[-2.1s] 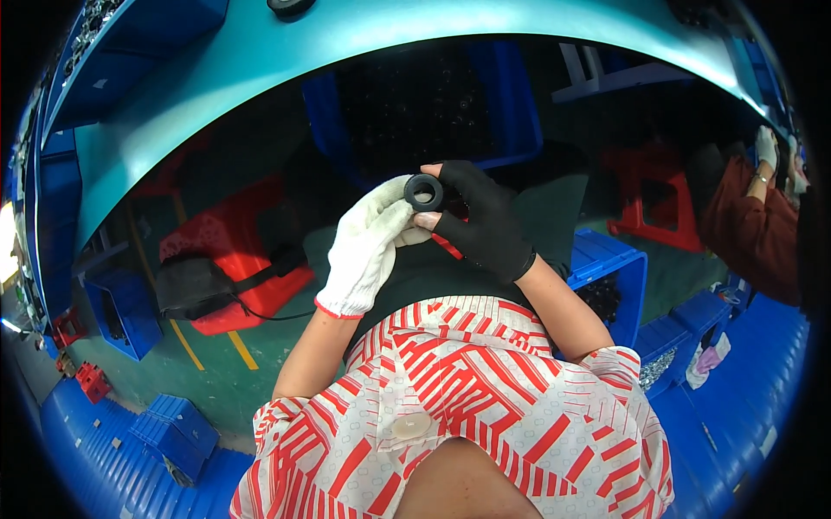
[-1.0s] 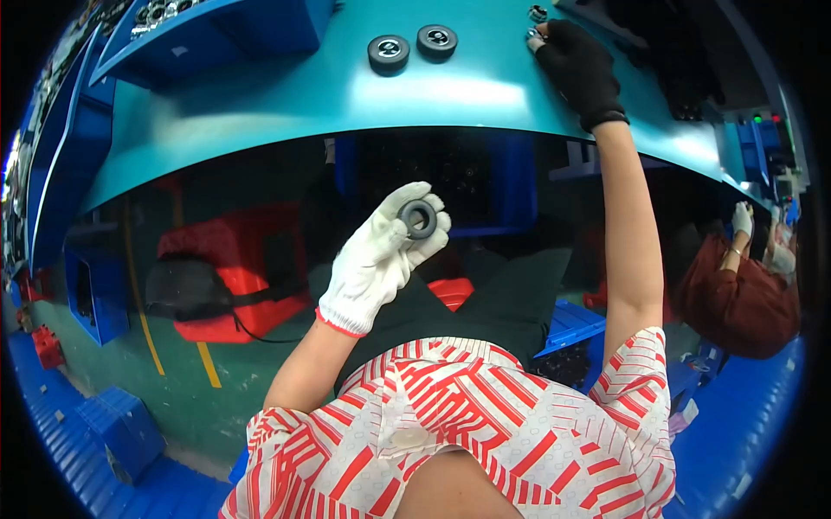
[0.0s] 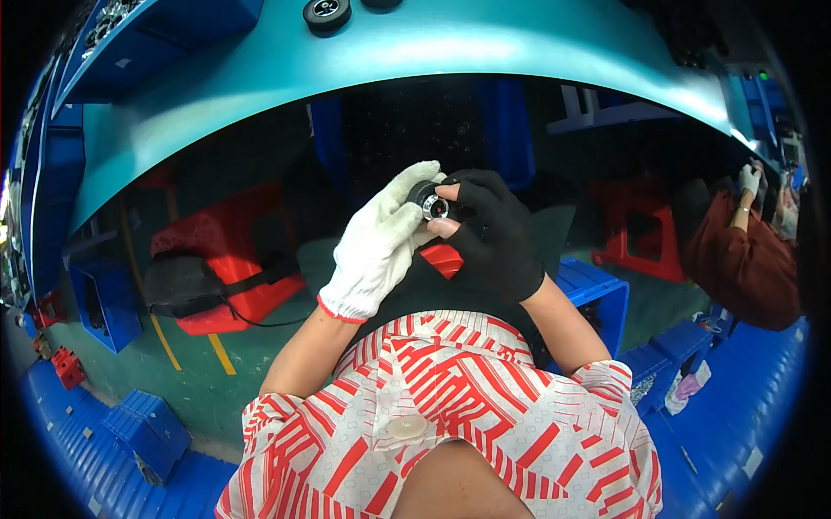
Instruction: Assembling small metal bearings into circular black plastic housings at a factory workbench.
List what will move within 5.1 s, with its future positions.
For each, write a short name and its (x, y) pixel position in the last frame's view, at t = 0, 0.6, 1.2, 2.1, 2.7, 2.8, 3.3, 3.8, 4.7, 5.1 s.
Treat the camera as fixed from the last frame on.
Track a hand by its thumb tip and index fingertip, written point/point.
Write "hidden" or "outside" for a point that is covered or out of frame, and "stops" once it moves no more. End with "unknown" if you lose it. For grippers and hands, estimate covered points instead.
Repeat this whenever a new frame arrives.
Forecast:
left hand: (420, 206)/(432, 168) (420, 205)/(432, 169) (422, 202)/(429, 165) (433, 223)/(422, 188) (428, 208)/(424, 189) (427, 206)/(425, 186) (431, 213)/(421, 191) (429, 210)/(427, 189) (432, 213)/(424, 182) (429, 210)/(426, 181)
right hand: (438, 225)/(442, 196) (445, 220)/(445, 192) (443, 218)/(440, 199) (437, 227)/(435, 207) (431, 223)/(429, 197) (435, 222)/(431, 190) (437, 224)/(434, 197) (447, 211)/(442, 184) (430, 229)/(432, 193) (439, 235)/(435, 188)

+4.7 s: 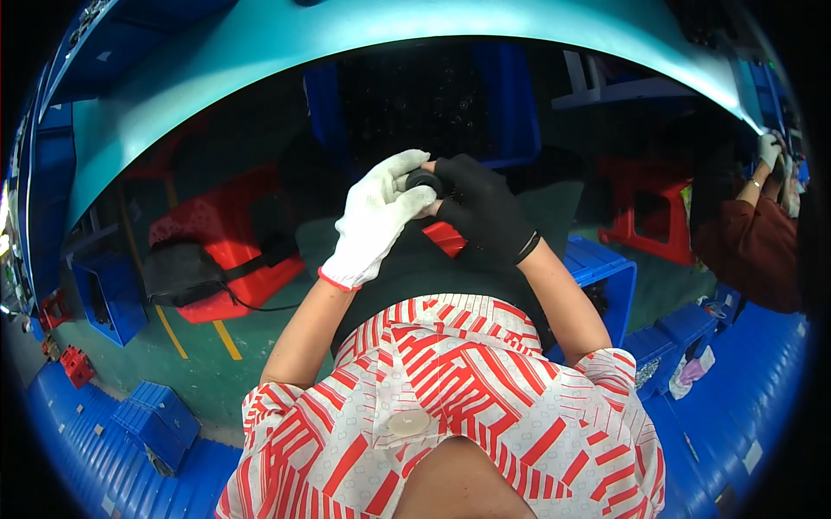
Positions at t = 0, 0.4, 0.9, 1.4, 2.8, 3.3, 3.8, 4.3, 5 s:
black rubber tire ring: (423, 184) (433, 188) (426, 193) (432, 180) (430, 188) (427, 189) (428, 188) (427, 188) outside
right hand: (429, 205)/(430, 168) (438, 212)/(433, 162) (433, 218)/(431, 179) (442, 193)/(436, 175) (443, 213)/(438, 167) (440, 212)/(437, 167) (441, 211)/(437, 167) (440, 211)/(438, 167) (462, 15)/outside

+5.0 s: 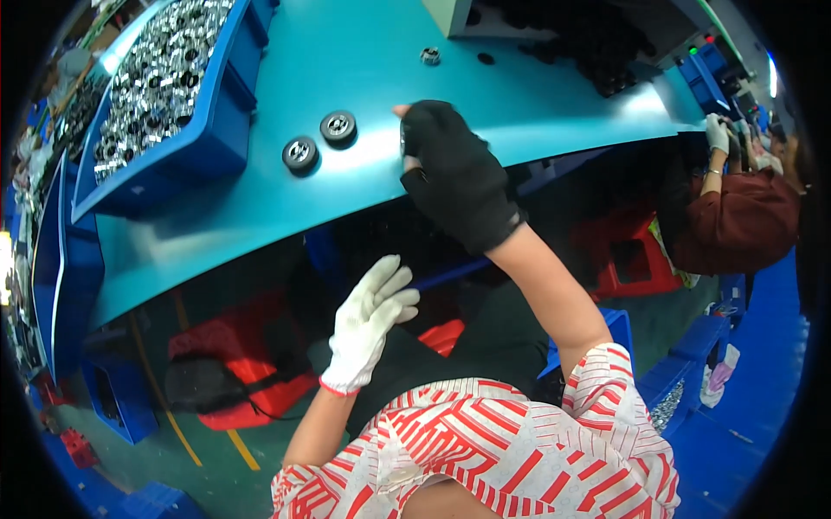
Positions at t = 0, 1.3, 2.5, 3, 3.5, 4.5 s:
black rubber tire ring: (405, 138) (374, 115) stops
black rubber tire ring: hidden (446, 260) (410, 301) (395, 288) (380, 274) (400, 294)
chrome wheel hub: (430, 56) (430, 56) hidden hidden (435, 51) (414, 297)
left hand: (401, 299)/(390, 260) (429, 306)/(401, 249) (402, 310)/(401, 282) (411, 322)/(416, 292) (365, 279)/(372, 257) (424, 295)/(403, 272)
right hand: (415, 163)/(403, 118) (470, 248)/(448, 256) (420, 317)/(420, 288) (427, 310)/(418, 271) (434, 58)/(430, 41) (426, 303)/(408, 273)

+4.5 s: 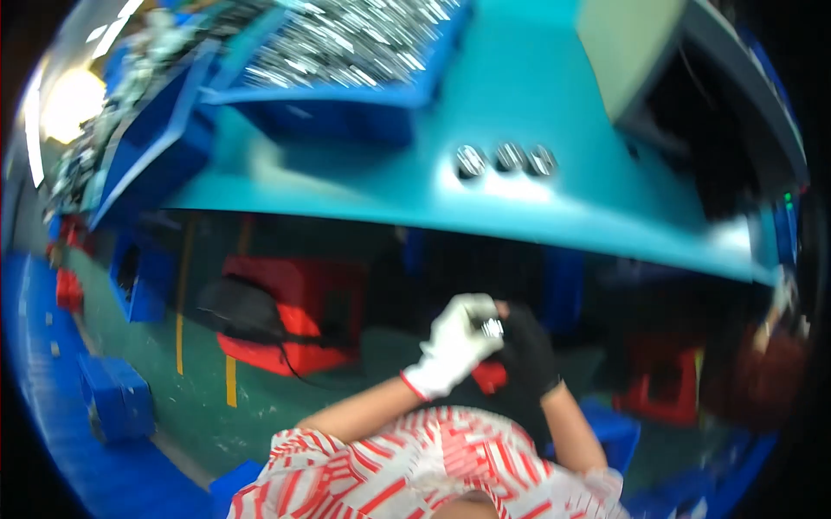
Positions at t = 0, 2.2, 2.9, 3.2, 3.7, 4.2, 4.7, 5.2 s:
black rubber tire ring: (482, 320) hidden (484, 303) (489, 321) (490, 322) (488, 333) (501, 337) (495, 310)
chrome wheel hub: (493, 328) hidden (486, 305) (493, 322) (493, 324) (492, 336) (506, 340) (503, 312)
left hand: (501, 330)/(493, 303) (499, 329)/(501, 313) (483, 307)/(487, 294) (494, 327)/(497, 308) (496, 331)/(492, 305) (490, 341)/(498, 312) (496, 347)/(503, 311) (498, 319)/(504, 300)
right hand: (498, 338)/(498, 306) (501, 329)/(504, 315) (498, 311)/(498, 293) (512, 326)/(506, 307) (502, 328)/(501, 310) (504, 335)/(498, 320) (508, 330)/(505, 319) (502, 325)/(507, 303)

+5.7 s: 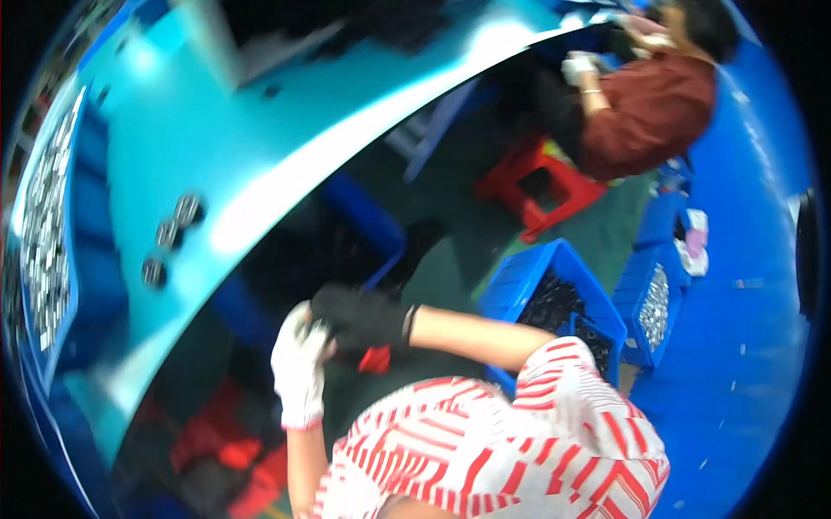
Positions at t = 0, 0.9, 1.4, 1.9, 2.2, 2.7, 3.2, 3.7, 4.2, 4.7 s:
black rubber tire ring: (190, 210) (190, 210) (190, 210) (190, 210) (190, 210) (190, 210) (190, 210) (190, 210) (242, 293) hidden
left hand: (324, 328)/(314, 309) (330, 329)/(321, 309) (327, 334)/(318, 308) (323, 333)/(314, 310) (324, 331)/(315, 310) (308, 334)/(313, 309) (311, 330)/(316, 308) (210, 324)/(169, 305) (238, 323)/(214, 289) (218, 349)/(169, 314)
right hand: (330, 347)/(317, 321) (342, 345)/(326, 317) (342, 351)/(321, 322) (340, 340)/(323, 313) (341, 342)/(316, 321) (342, 335)/(324, 306) (340, 336)/(324, 309) (247, 262)/(222, 229) (250, 302)/(229, 269) (262, 329)/(231, 287)

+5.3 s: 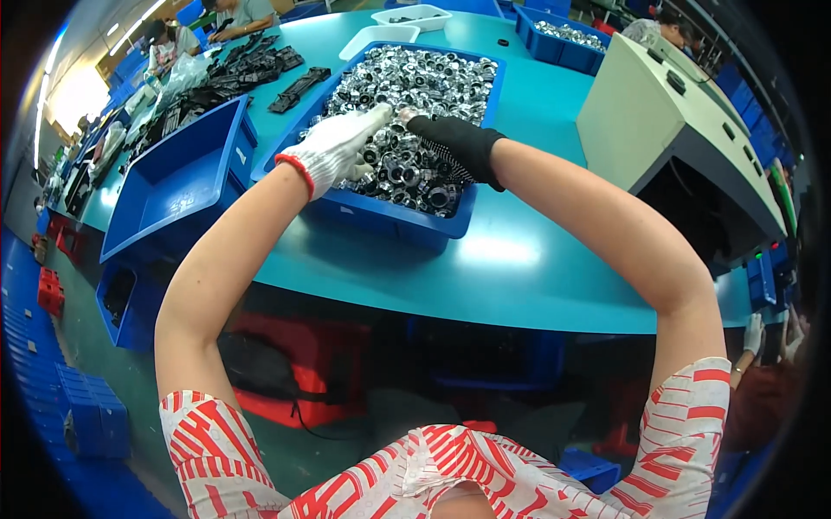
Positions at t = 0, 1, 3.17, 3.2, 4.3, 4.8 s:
handful of chrome wheel hubs: (393, 138) (399, 109) (547, 195) (547, 195) (534, 195) (534, 195)
left hand: (387, 105)/(369, 118) (385, 82)/(390, 84) (553, 176)/(538, 156) (550, 174)/(535, 154) (395, 53)/(370, 49) (391, 66)/(376, 72)
right hand: (392, 113)/(418, 129) (397, 94)/(408, 95) (558, 184)/(567, 170) (558, 184)/(568, 170) (450, 76)/(467, 65) (404, 64)/(427, 69)

